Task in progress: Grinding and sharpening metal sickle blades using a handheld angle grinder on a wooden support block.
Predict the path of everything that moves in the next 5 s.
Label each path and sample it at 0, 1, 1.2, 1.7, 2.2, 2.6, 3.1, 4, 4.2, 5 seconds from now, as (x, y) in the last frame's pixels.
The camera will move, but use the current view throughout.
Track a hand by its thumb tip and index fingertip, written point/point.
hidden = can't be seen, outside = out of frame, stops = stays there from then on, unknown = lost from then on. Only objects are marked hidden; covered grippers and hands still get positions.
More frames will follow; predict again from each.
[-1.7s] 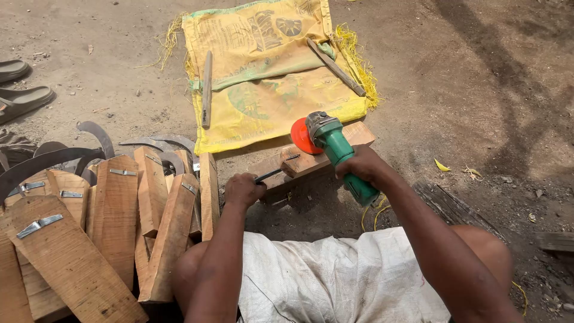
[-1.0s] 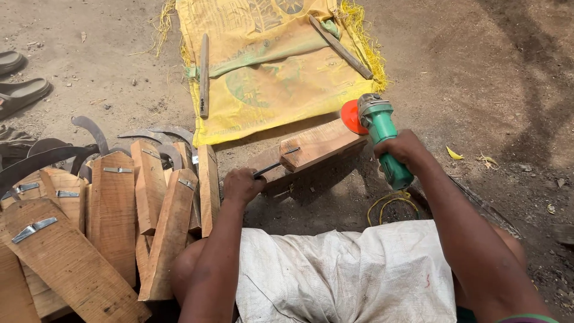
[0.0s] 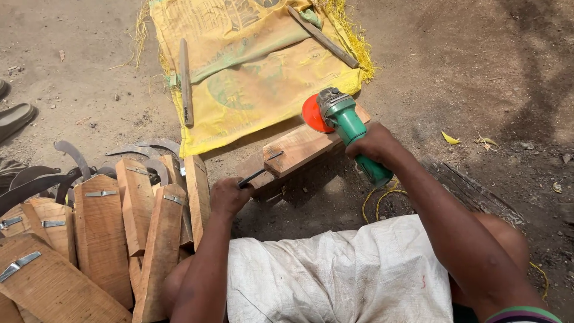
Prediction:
green angle grinder with orange disc: (348, 128) (328, 142) (341, 135) (373, 114) (354, 133) (366, 133) (398, 120) (394, 143) (367, 144) (345, 140)
sickle blade on reddish wooden base: (300, 147) (297, 149) (298, 147) (299, 147) (298, 142) (298, 138) (298, 139) (305, 136) (293, 134) (287, 135)
left hand: (249, 186)/(245, 188) (248, 185)/(244, 185) (249, 186)/(245, 186) (248, 186)/(244, 188) (250, 181)/(246, 181) (250, 177)/(246, 178) (253, 175)/(245, 177) (255, 175)/(248, 177) (258, 181)/(252, 187) (257, 182)/(250, 189)
right hand: (351, 156)/(356, 148) (337, 175)/(341, 163) (348, 168)/(354, 156) (373, 139)/(384, 130) (359, 163)/(362, 155) (370, 166)/(374, 155) (402, 140)/(402, 138) (398, 172)/(399, 164) (371, 174)/(374, 164) (355, 175)/(358, 162)

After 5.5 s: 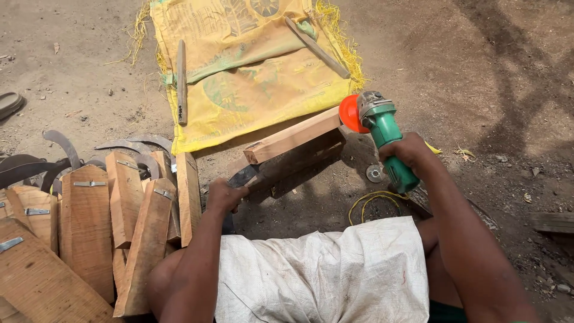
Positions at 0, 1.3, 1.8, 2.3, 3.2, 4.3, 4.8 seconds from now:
green angle grinder with orange disc: (383, 131) (375, 128) (319, 156) (313, 158) (391, 125) (304, 149) (352, 171)
sickle blade on reddish wooden base: (284, 141) (292, 162) (295, 163) (297, 161) (301, 157) (295, 157) (299, 154)
left hand: (247, 188)/(239, 197) (241, 194)/(232, 196) (239, 189)/(237, 190) (242, 186)/(238, 189) (245, 191)/(238, 190) (252, 180)/(240, 184) (253, 180)/(242, 182)
right hand: (381, 158)/(386, 153) (376, 153)/(379, 150) (336, 184)/(338, 171) (333, 186)/(333, 175) (389, 149)/(393, 145) (310, 179)/(315, 169) (357, 202)/(361, 194)

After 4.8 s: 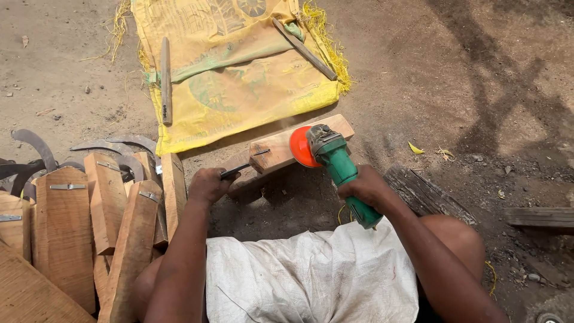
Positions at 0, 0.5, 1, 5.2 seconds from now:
green angle grinder with orange disc: (338, 166) (355, 138) (335, 138) hidden
left hand: (239, 175)/(228, 177) (240, 174)/(227, 179) (241, 173)/(230, 176) outside
right hand: (343, 196)/(346, 189) (355, 164)/(360, 158) (337, 164)/(341, 159) unknown

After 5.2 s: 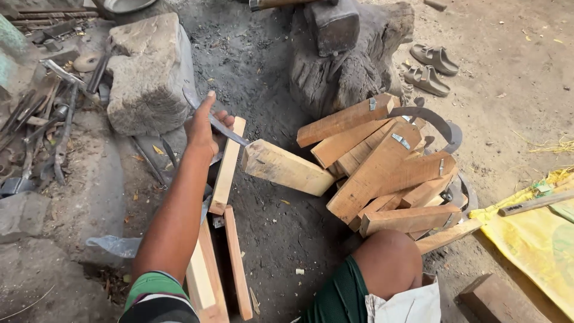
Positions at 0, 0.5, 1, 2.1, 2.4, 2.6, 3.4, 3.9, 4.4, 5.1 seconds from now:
sickle blade on pale yellowish wooden base: (274, 164) (256, 151) outside outside outside outside outside outside outside outside
left hand: (209, 100)/(211, 115) (312, 54)/(292, 73) outside (529, 246)/(515, 231) (533, 258)/(515, 256) (521, 255)/(510, 256) (517, 251)/(508, 252) (524, 252)/(509, 252) (523, 255)/(514, 256) (520, 254)/(514, 256)

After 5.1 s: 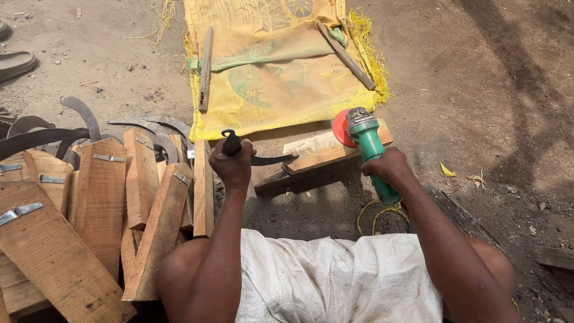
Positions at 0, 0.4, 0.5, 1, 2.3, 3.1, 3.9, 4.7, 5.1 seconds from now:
green angle grinder with orange disc: (369, 146) (381, 143) (385, 143) (410, 135) (383, 139) (418, 135) (402, 136) (407, 154) (380, 162)
sickle blade on pale yellowish wooden base: (318, 151) (320, 148) (322, 147) (330, 144) (322, 146) (333, 141) (330, 143) (322, 141) (321, 144)
right hand: (365, 172)/(378, 168) (375, 169)/(390, 164) (378, 168)/(392, 163) (399, 159)/(411, 156) (378, 166)/(392, 159) (408, 159)/(428, 155) (393, 154)/(404, 151) (402, 177)/(412, 173) (381, 190)/(389, 185)

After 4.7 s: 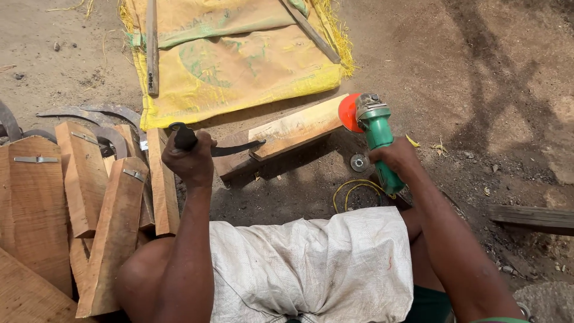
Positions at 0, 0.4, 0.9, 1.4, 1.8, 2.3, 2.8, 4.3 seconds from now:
green angle grinder with orange disc: (377, 135) (351, 146) (322, 172) (329, 169) (349, 151) (317, 150) (322, 168) (350, 146)
left hand: (202, 131)/(203, 138) (205, 130)/(201, 139) (335, 189)/(320, 191) (349, 171)/(349, 179) (367, 154)/(363, 163) (336, 149)/(335, 158) (344, 165)/(343, 172) (373, 148)/(369, 154)
right hand: (373, 159)/(382, 154) (353, 175)/(360, 169) (333, 198)/(336, 191) (339, 208)/(340, 184) (348, 188)/(358, 170) (317, 187)/(328, 160) (333, 205)/(338, 179) (350, 187)/(362, 162)

